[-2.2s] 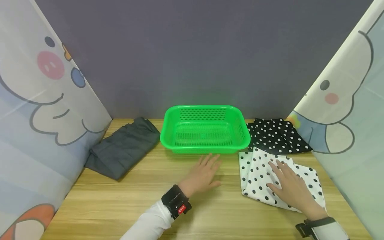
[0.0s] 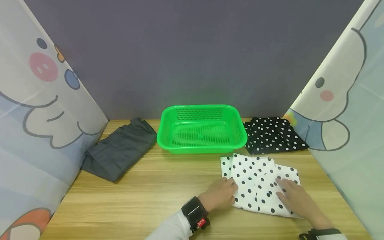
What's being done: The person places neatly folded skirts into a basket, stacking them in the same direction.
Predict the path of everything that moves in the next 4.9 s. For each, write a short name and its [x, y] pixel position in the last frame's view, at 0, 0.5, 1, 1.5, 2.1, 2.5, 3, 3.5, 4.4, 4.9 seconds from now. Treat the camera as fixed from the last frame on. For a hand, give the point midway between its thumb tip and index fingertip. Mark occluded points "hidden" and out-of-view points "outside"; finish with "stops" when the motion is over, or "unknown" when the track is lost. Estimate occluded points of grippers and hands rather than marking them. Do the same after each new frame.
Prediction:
white skirt with black polka dots: [260, 185] [238, 183] [221, 182] [210, 183] [206, 183] stops
left hand: [236, 197] [213, 196] [195, 195] [183, 195] [182, 188] [180, 179] [177, 180] stops
right hand: [281, 191] [258, 187] [241, 185] [229, 185] [226, 183] [229, 179] [233, 178] stops

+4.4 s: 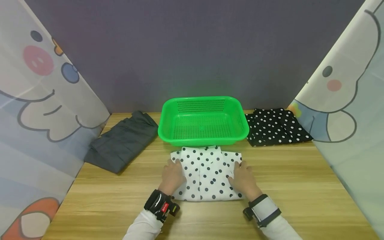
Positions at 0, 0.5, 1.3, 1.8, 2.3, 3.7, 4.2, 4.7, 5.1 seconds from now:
white skirt with black polka dots: [206, 174] [206, 174] [206, 174] [207, 176] [209, 176] [206, 125] [204, 114] [205, 113] [205, 117]
left hand: [179, 175] [178, 176] [178, 174] [177, 176] [177, 176] [175, 126] [174, 112] [179, 109] [182, 110]
right hand: [235, 173] [235, 173] [233, 173] [237, 174] [240, 175] [235, 122] [232, 111] [229, 109] [226, 111]

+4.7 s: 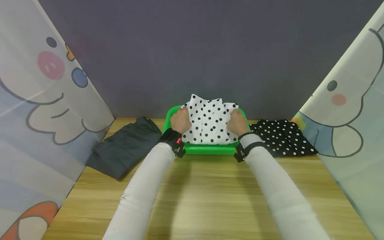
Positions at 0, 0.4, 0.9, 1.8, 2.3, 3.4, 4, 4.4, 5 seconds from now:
white skirt with black polka dots: [209, 121] [209, 124] [209, 129] [209, 133] [206, 133] stops
left hand: [184, 116] [187, 117] [189, 122] [187, 131] [188, 133] [189, 147] [180, 170] [168, 165] [139, 147]
right hand: [234, 118] [231, 119] [228, 124] [228, 131] [222, 133] [227, 152] [224, 170] [220, 174] [215, 175]

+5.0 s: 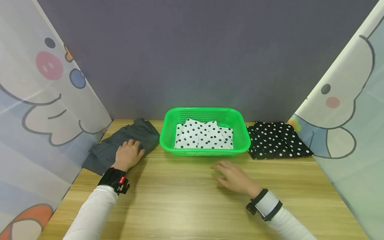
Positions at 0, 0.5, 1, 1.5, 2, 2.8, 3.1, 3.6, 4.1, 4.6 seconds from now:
dark gray pleated skirt: [121, 149] [121, 148] [122, 154] [124, 165] [129, 177] [140, 188] [146, 190] [161, 190] [180, 189] [198, 189]
left hand: [137, 149] [131, 152] [130, 162] [127, 176] [129, 190] [140, 204] [147, 208] [161, 206] [180, 205] [199, 202]
right hand: [214, 176] [211, 178] [208, 179] [205, 183] [187, 188] [168, 196] [169, 201] [186, 202] [206, 202] [223, 199]

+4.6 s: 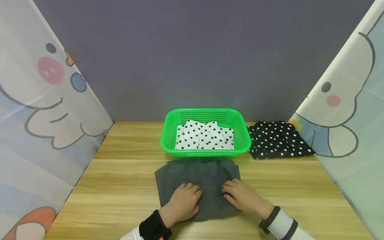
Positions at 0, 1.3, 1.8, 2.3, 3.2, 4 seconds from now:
dark gray pleated skirt: [199, 189] [210, 190] [210, 189] [208, 188] stops
left hand: [199, 203] [192, 185] [181, 186] [179, 183] [182, 187] [182, 183]
right hand: [224, 199] [233, 189] [237, 183] [235, 186] [232, 186] [232, 183]

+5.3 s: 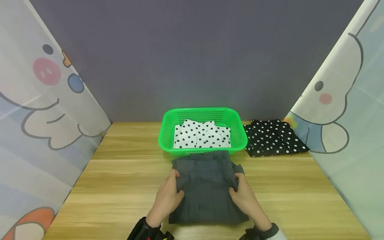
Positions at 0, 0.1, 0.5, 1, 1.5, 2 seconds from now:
dark gray pleated skirt: [207, 189] [207, 189] [208, 181] [208, 156] [207, 135] [205, 123]
left hand: [178, 187] [178, 188] [177, 181] [178, 154] [180, 133] [181, 119]
right hand: [235, 185] [235, 185] [238, 178] [236, 151] [232, 128] [227, 116]

